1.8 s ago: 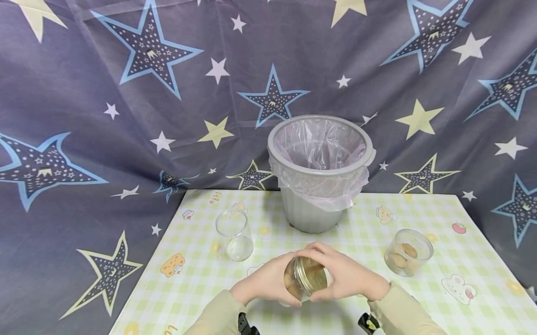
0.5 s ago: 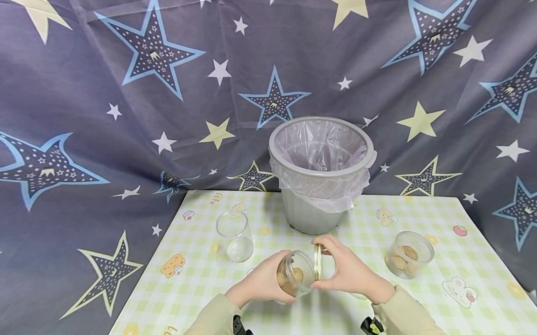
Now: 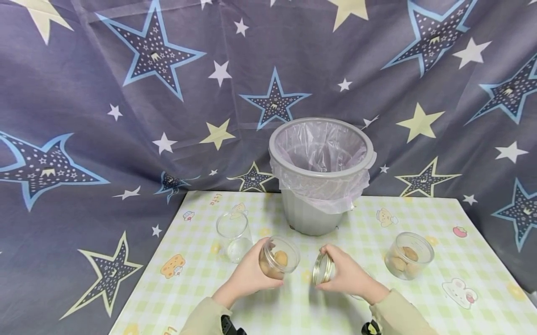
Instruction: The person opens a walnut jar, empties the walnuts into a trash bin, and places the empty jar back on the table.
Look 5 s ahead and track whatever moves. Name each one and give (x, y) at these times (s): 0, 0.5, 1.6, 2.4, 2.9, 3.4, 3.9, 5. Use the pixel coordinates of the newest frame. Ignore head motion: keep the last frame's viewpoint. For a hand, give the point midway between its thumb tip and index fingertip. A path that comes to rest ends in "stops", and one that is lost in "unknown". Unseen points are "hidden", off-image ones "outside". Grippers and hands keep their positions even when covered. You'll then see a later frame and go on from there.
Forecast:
gold metal jar lid: (321, 269) (312, 281) (313, 285) stops
right hand: (310, 270) (301, 278) (302, 283) (303, 282) (313, 243) (325, 225) (347, 199) (350, 163)

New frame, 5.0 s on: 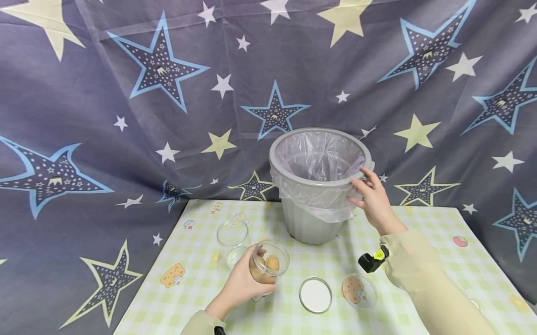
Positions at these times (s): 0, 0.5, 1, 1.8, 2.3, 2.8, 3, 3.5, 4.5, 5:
clear plastic walnut jar: (268, 262) (270, 263) (264, 253) (257, 213) (265, 181) (275, 163) (279, 162) (282, 158) (294, 154) (295, 155)
left hand: (264, 261) (266, 261) (257, 252) (250, 213) (259, 184) (265, 164) (267, 161) (271, 157) (279, 145) (276, 149)

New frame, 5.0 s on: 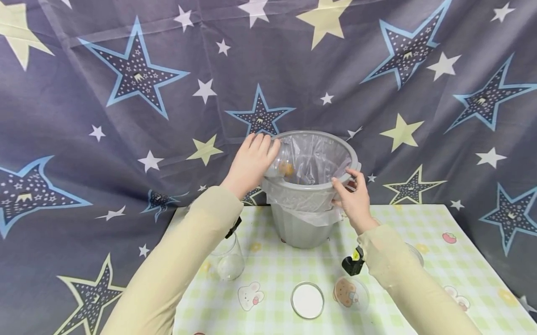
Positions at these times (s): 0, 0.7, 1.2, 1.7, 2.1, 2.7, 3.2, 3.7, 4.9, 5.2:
clear plastic walnut jar: (279, 159) (271, 160) (267, 162) (265, 169) (263, 179) (262, 198) (261, 210) (265, 235) (269, 257) (268, 255)
left hand: (260, 153) (260, 161) (255, 162) (255, 168) (253, 180) (252, 198) (253, 210) (257, 234) (262, 255) (262, 253)

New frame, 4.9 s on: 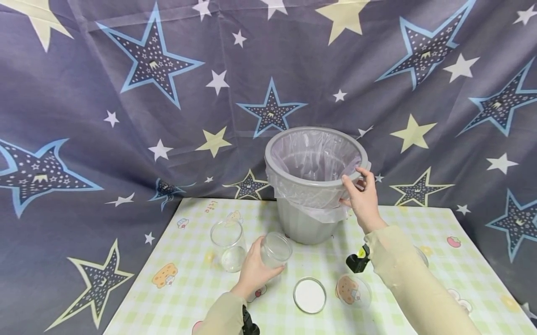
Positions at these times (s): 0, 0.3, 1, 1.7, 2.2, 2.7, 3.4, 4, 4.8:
left hand: (267, 249) (268, 247) (269, 245) (266, 250) (261, 253) (255, 259) (251, 269) (246, 265) (261, 272)
right hand: (343, 171) (342, 171) (343, 172) (343, 172) (343, 171) (342, 171) (378, 189) (426, 244) (397, 261)

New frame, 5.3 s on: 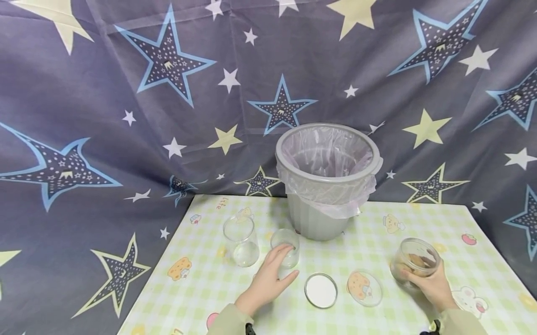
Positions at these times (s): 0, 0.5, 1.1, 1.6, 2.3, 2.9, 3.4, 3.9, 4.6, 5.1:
clear plastic walnut jar: (414, 262) (403, 260) (379, 262) (347, 272) (335, 279) (333, 275) (330, 277) (326, 278) stops
clear plastic jar lid: (420, 254) (404, 249) (375, 254) (340, 267) (326, 273) (323, 268) (321, 268) (316, 269) (313, 270) (312, 272)
left hand: (289, 257) (306, 253) (317, 257) (324, 266) (331, 275) (326, 266) (324, 264) (319, 259) (317, 268) (310, 277)
right hand: (408, 257) (394, 253) (370, 259) (337, 271) (323, 275) (317, 273) stops

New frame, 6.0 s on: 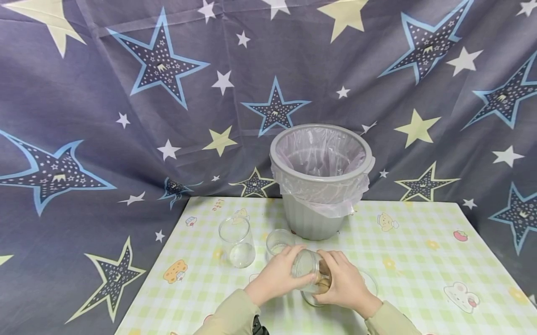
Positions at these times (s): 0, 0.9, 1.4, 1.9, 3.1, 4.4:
clear plastic walnut jar: (318, 274) (319, 277) (317, 275) (319, 275) (320, 270) (336, 261)
clear plastic jar lid: (305, 268) (304, 273) (303, 272) (305, 272) (295, 271) (283, 291)
left hand: (303, 257) (303, 274) (303, 263) (304, 273) (296, 266) (278, 284)
right hand: (308, 272) (308, 274) (307, 273) (310, 271) (315, 268) (329, 261)

